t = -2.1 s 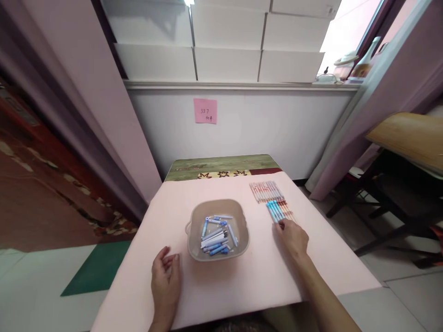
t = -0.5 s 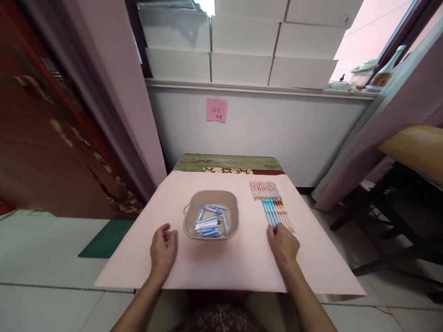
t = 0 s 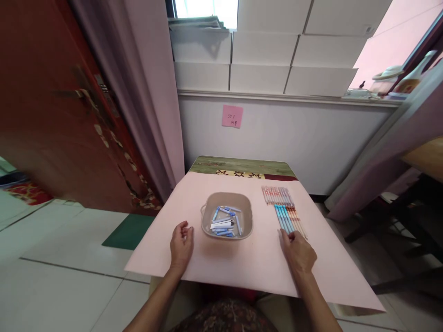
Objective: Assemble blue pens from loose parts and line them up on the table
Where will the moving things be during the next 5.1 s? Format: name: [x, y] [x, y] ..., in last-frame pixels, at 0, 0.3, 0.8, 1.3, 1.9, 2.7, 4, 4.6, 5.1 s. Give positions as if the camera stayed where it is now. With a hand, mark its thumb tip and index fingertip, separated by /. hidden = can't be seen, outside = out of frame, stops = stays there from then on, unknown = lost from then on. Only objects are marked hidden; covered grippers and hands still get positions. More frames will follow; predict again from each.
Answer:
blue pen top section with clicker: [215, 214] [215, 214] [215, 214] [215, 214] [215, 209] [214, 201] [197, 199] [197, 201] [204, 202]
left hand: [192, 229]/[188, 223] [196, 220]/[197, 216] [207, 218]/[205, 216] [198, 221]/[196, 217] [214, 213]/[218, 216] [215, 205]/[216, 203] [199, 200]/[200, 197] [197, 201]/[199, 200] [205, 203]/[206, 201]
right hand: [285, 232]/[289, 241] [270, 227]/[273, 235] [249, 212]/[251, 212] [252, 214]/[252, 216] [237, 216]/[236, 219] [258, 211]/[257, 214] [228, 218]/[227, 222] [243, 198]/[241, 200] [235, 224]/[233, 224]

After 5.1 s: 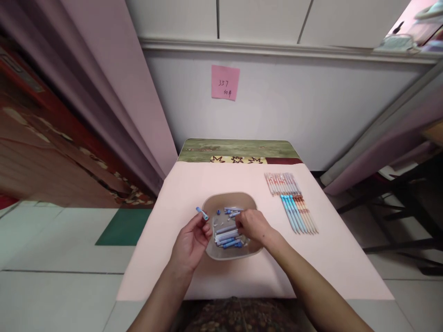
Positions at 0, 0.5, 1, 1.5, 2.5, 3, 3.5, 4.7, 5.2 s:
blue pen top section with clicker: [202, 213] [204, 214] [203, 212] [212, 210] [222, 212] [222, 213] [226, 218] [227, 219] [227, 222]
left hand: [204, 215]/[205, 213] [206, 215]/[205, 213] [205, 215]/[204, 213] [213, 211]/[212, 211] [226, 214]/[228, 214] [228, 214]/[230, 215] [235, 218]/[233, 220] [232, 217]/[234, 216] [236, 224]/[233, 225]

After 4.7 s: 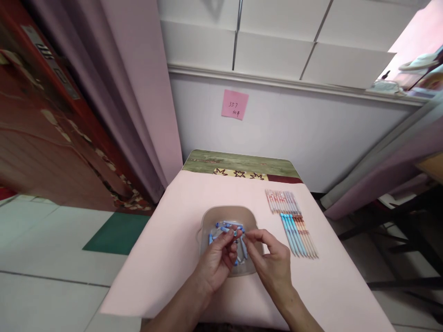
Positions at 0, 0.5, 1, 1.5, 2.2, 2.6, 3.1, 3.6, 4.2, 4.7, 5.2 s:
blue pen top section with clicker: [228, 231] [228, 234] [232, 238] [209, 229] [186, 227] [186, 231] [188, 232] [189, 232] [192, 233] [192, 234] [195, 232]
left hand: [233, 230]/[235, 229] [237, 237]/[233, 238] [238, 240]/[237, 242] [214, 229]/[215, 232] [187, 226]/[190, 227] [189, 230]/[190, 231] [190, 230]/[189, 233] [192, 232]/[190, 234] [195, 232]/[194, 234] stops
right hand: [248, 239]/[246, 239] [244, 245]/[239, 244] [244, 249]/[241, 249] [250, 242]/[252, 242] [227, 228]/[225, 230] [221, 228]/[220, 230] [218, 260]/[215, 262] [219, 252]/[220, 253] [230, 228]/[233, 222] unknown

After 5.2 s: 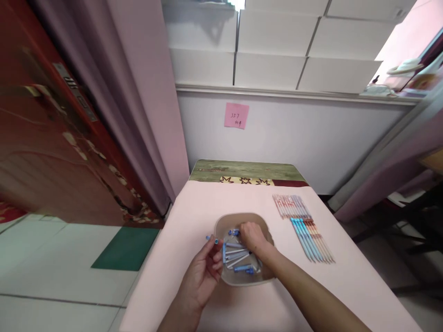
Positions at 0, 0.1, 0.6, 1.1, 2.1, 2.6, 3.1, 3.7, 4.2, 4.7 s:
blue pen top section with clicker: [213, 240] [215, 240] [246, 253] [255, 276] [209, 276] [208, 274] [209, 274] [209, 275] [211, 274] [229, 278]
left hand: [215, 240]/[214, 241] [218, 240]/[217, 242] [246, 253]/[248, 253] [260, 278]/[261, 285] [214, 275]/[212, 277] [213, 274]/[211, 276] [212, 276]/[212, 278] [213, 276]/[213, 278] [217, 277]/[216, 279] [237, 287]/[238, 286]
right hand: [241, 234]/[242, 231] [244, 231]/[243, 232] [259, 262]/[260, 257] [272, 291]/[269, 290] [249, 257]/[246, 255] [249, 252]/[244, 245] [259, 241]/[259, 237] [256, 258]/[254, 255] [244, 259]/[244, 260] [238, 262]/[237, 258]

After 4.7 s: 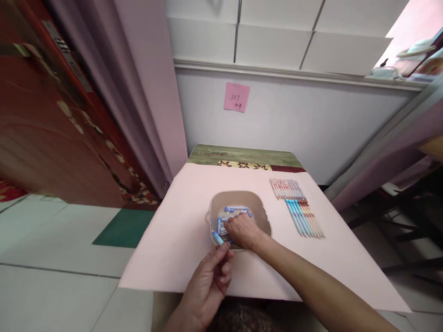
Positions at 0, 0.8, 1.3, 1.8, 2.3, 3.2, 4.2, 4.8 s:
blue pen top section with clicker: [219, 240] [210, 233] [216, 227] [232, 223] [236, 230] [249, 242] [238, 234] [225, 226]
pale blue pen barrel: hidden hidden [241, 211] [242, 225] [247, 244] [262, 261] [252, 247] [262, 245]
white ink refill: hidden [245, 208] [250, 211] [260, 223] [283, 214] [266, 216] [247, 226] [246, 236]
left hand: [226, 248]/[228, 247] [216, 239]/[216, 238] [223, 233]/[223, 229] [239, 227]/[241, 224] [241, 234]/[244, 235] [259, 251]/[259, 252] [252, 241]/[254, 239] [232, 228]/[234, 226]
right hand: [230, 232]/[230, 230] [251, 212]/[250, 211] [248, 219]/[248, 219] [248, 227]/[248, 234] [281, 202]/[276, 212] [265, 205]/[262, 219] [257, 253]/[262, 253] [265, 252]/[264, 245]

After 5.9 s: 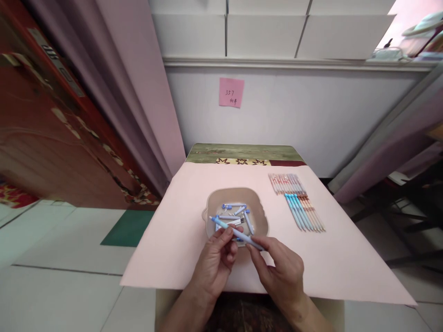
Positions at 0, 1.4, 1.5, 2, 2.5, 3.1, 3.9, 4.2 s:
blue pen top section with clicker: [221, 222] [218, 219] [219, 219] [218, 217] [206, 216] [212, 217] [219, 206] [243, 205]
pale blue pen barrel: [247, 240] [243, 240] [240, 239] [237, 240] [230, 227] [236, 228] [230, 235] [237, 243]
left hand: [234, 229]/[234, 227] [232, 225]/[234, 228] [233, 226]/[235, 229] [227, 220]/[231, 226] [217, 221]/[219, 217] [223, 223]/[226, 220] [228, 222]/[234, 224] [238, 229]/[246, 240]
right hand: [255, 247]/[252, 242] [247, 247]/[245, 244] [246, 249]/[243, 245] [242, 249]/[239, 249] [247, 244]/[252, 227] [243, 234]/[243, 227] [236, 247]/[239, 251] [250, 221]/[239, 223]

